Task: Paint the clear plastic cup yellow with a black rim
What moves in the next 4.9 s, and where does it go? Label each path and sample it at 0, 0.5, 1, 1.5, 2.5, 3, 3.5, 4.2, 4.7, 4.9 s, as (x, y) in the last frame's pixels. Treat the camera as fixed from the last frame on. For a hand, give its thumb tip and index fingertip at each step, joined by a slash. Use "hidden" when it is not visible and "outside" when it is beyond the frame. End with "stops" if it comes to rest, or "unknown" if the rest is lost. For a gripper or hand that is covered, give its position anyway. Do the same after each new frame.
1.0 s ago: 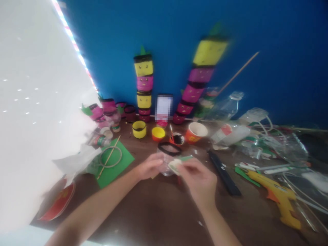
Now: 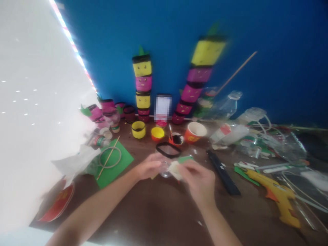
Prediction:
clear plastic cup with black rim: (167, 159) (166, 157) (168, 160) (168, 159) (162, 153) (163, 153) (164, 157) (154, 145) (155, 144) (157, 147)
crumpled white tissue: (175, 169) (177, 177) (174, 171) (172, 169) (246, 161) hidden hidden hidden hidden hidden
red-handled paintbrush: (172, 139) (172, 139) (172, 139) (172, 139) (172, 139) (172, 139) (172, 139) (174, 156) (201, 166) (220, 158)
left hand: (160, 163)/(170, 157) (159, 161)/(168, 156) (162, 167)/(172, 158) (163, 165)/(171, 156) (155, 153)/(167, 151) (156, 153)/(169, 151) (158, 159)/(167, 155) (147, 143)/(158, 140) (149, 148)/(158, 141) (150, 145)/(162, 145)
right hand: (178, 166)/(178, 169) (177, 169)/(180, 175) (176, 165)/(176, 168) (175, 165)/(177, 170) (248, 154)/(250, 159) (177, 159)/(184, 144) (168, 154)/(176, 141) (184, 157)/(171, 150) (194, 157)/(190, 152) (213, 157)/(212, 150)

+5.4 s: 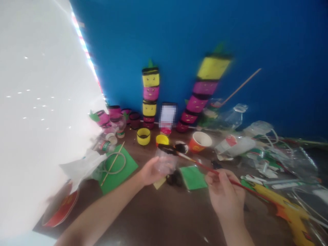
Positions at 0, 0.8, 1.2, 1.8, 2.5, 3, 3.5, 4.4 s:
clear plastic cup with black rim: (167, 159) (166, 160) (167, 160) (166, 158) (155, 155) (159, 150) (156, 154) (151, 154)
red-handled paintbrush: (223, 177) (219, 177) (219, 177) (223, 176) (239, 179) (246, 181) (246, 186) (238, 189)
left hand: (159, 156)/(171, 159) (160, 157)/(173, 161) (160, 157)/(172, 161) (158, 155)/(171, 160) (149, 149)/(163, 162) (165, 161)/(152, 147) (162, 165)/(151, 149) (148, 157)/(153, 152)
right hand: (220, 171)/(217, 173) (218, 173)/(216, 173) (218, 173)/(216, 173) (220, 173)/(219, 172) (229, 171)/(227, 170) (231, 170)/(226, 168) (221, 173)/(219, 170) (217, 176)/(213, 172)

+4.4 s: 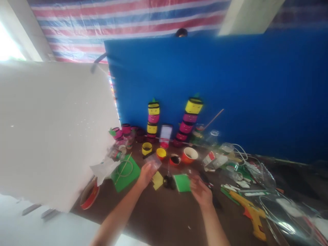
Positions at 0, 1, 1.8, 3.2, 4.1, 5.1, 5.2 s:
red-handled paintbrush: (197, 181) (229, 176) (207, 149) (206, 142) (205, 142) (212, 145) (212, 146)
left hand: (151, 164)/(154, 161) (155, 165)/(146, 159) stops
right hand: (198, 180)/(196, 178) (222, 168)/(219, 169) (199, 145)/(200, 153) (197, 144)/(198, 144) (197, 144)/(197, 143) (205, 144)/(205, 150) (205, 145)/(205, 150)

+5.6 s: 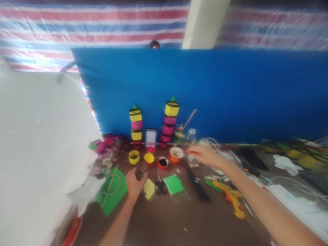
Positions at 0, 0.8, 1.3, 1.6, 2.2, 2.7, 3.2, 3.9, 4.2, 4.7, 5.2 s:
red-handled paintbrush: (194, 152) (190, 146) (192, 160) (192, 167) (191, 163) (189, 144) (189, 145) (193, 167) (191, 170) (189, 150) (187, 146)
right hand: (191, 153)/(186, 155) (185, 146)/(187, 153) (192, 161)/(184, 159) (192, 166)/(184, 165) (187, 163)/(184, 162) (184, 145)/(185, 144) (185, 144)/(187, 150) (191, 166)/(185, 162) (190, 170)/(183, 165) (186, 147)/(184, 149) (182, 145)/(181, 144)

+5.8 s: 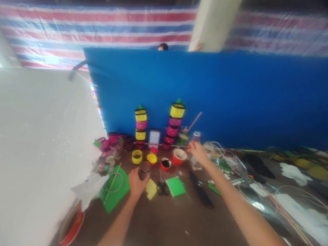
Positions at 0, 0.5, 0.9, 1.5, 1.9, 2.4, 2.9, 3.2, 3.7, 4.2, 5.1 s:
red-handled paintbrush: (191, 146) (196, 150) (197, 164) (196, 171) (196, 165) (191, 150) (200, 156) (197, 166) (197, 170) (195, 165) (193, 149)
right hand: (185, 146)/(185, 143) (192, 147)/(190, 152) (193, 162)/(189, 161) (193, 169)/(187, 167) (192, 163)/(188, 162) (186, 149)/(186, 147) (193, 153)/(191, 154) (192, 163)/(187, 160) (193, 166)/(187, 164) (191, 162)/(186, 161) (187, 149)/(187, 147)

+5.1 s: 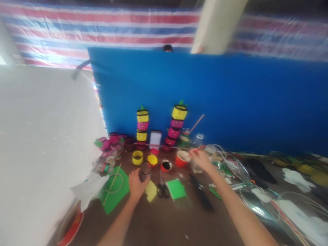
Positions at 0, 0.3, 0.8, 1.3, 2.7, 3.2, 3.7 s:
red-handled paintbrush: (195, 152) (194, 154) (199, 164) (199, 168) hidden (209, 183) (203, 187)
right hand: (188, 152)/(188, 150) (188, 153)/(188, 154) (194, 162)/(189, 161) (195, 167)/(189, 163) unknown

